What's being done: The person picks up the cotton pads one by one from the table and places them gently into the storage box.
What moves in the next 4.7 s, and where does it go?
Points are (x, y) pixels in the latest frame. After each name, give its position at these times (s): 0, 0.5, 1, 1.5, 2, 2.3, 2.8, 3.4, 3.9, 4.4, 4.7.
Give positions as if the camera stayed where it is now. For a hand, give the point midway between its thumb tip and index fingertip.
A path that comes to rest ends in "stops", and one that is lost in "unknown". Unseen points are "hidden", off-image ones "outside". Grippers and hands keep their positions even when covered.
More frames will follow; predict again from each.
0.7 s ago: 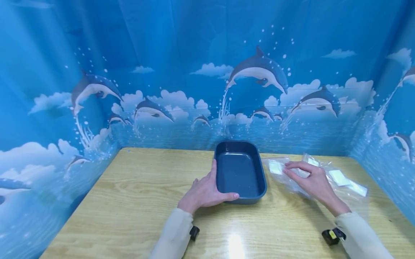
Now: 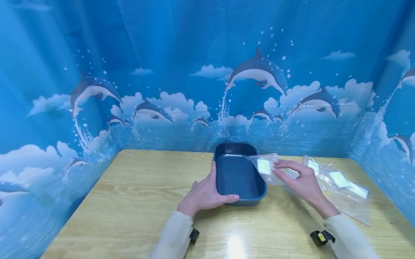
cotton pad in clear zip bag: (265, 168) (246, 170) (240, 172) (237, 175) (238, 181) stops
right hand: (274, 170) (253, 173) (244, 174) (240, 175) (244, 174) (249, 175) (268, 174) (295, 175) (301, 181) (301, 187) (301, 187)

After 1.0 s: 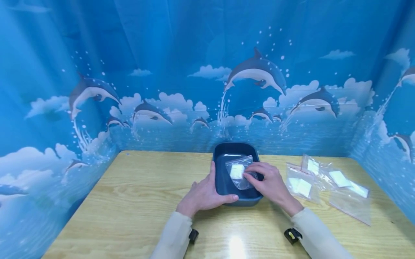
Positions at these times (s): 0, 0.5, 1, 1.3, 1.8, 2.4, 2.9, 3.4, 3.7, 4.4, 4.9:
cotton pad in clear zip bag: (239, 173) (237, 175) (237, 181) stops
cotton pad in clear zip bag: (298, 183) (298, 183) (298, 183) (298, 183) (298, 183) (298, 183) (298, 183) (297, 183) (297, 183) (294, 171) (287, 168)
right hand: (243, 175) (240, 176) (243, 175) (249, 175) (268, 174) (295, 175) (301, 181) (301, 187) (301, 187) (298, 179) (290, 177)

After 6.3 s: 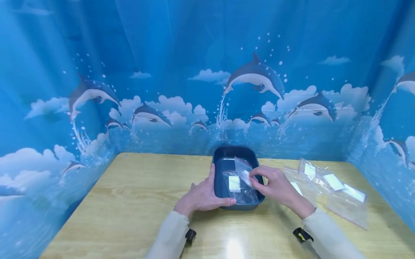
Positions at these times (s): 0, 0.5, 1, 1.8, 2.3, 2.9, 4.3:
cotton pad in clear zip bag: (245, 174) (241, 175) (240, 184) stops
right hand: (250, 179) (246, 179) (242, 179) (259, 168) (281, 171) (297, 185) (298, 191)

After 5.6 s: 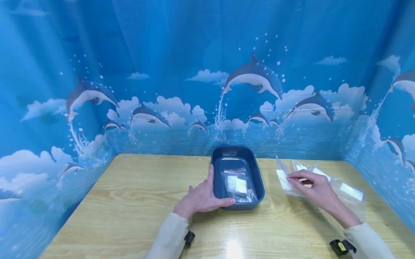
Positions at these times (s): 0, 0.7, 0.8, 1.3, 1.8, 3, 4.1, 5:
cotton pad in clear zip bag: (283, 178) (264, 172) (260, 172) (246, 170) (240, 171) (236, 181) stops
right hand: (289, 180) (269, 175) (265, 173) (250, 172) (241, 172) (258, 165) (310, 172) (321, 173)

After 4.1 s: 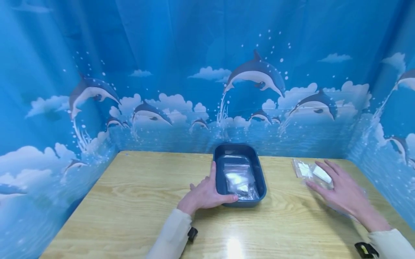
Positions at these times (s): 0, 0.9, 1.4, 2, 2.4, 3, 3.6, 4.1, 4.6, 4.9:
cotton pad in clear zip bag: (321, 176) (320, 176) (318, 178) (317, 178) (315, 179) (313, 179) (307, 178) (301, 174) (291, 173) (283, 172)
right hand: (312, 171) (323, 172) (317, 177) (316, 180) (318, 181) (317, 177) (312, 174) (306, 168) (294, 167) (284, 165)

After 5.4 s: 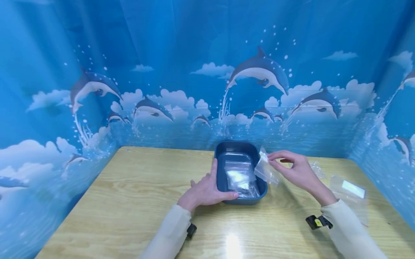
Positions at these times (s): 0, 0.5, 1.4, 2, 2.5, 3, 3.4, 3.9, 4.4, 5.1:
cotton pad in clear zip bag: (266, 168) (250, 172) (243, 182) (241, 178) stops
right hand: (268, 161) (252, 167) (237, 185) (243, 174) (256, 170) (282, 171) (299, 177) (320, 181) (335, 183) (342, 195)

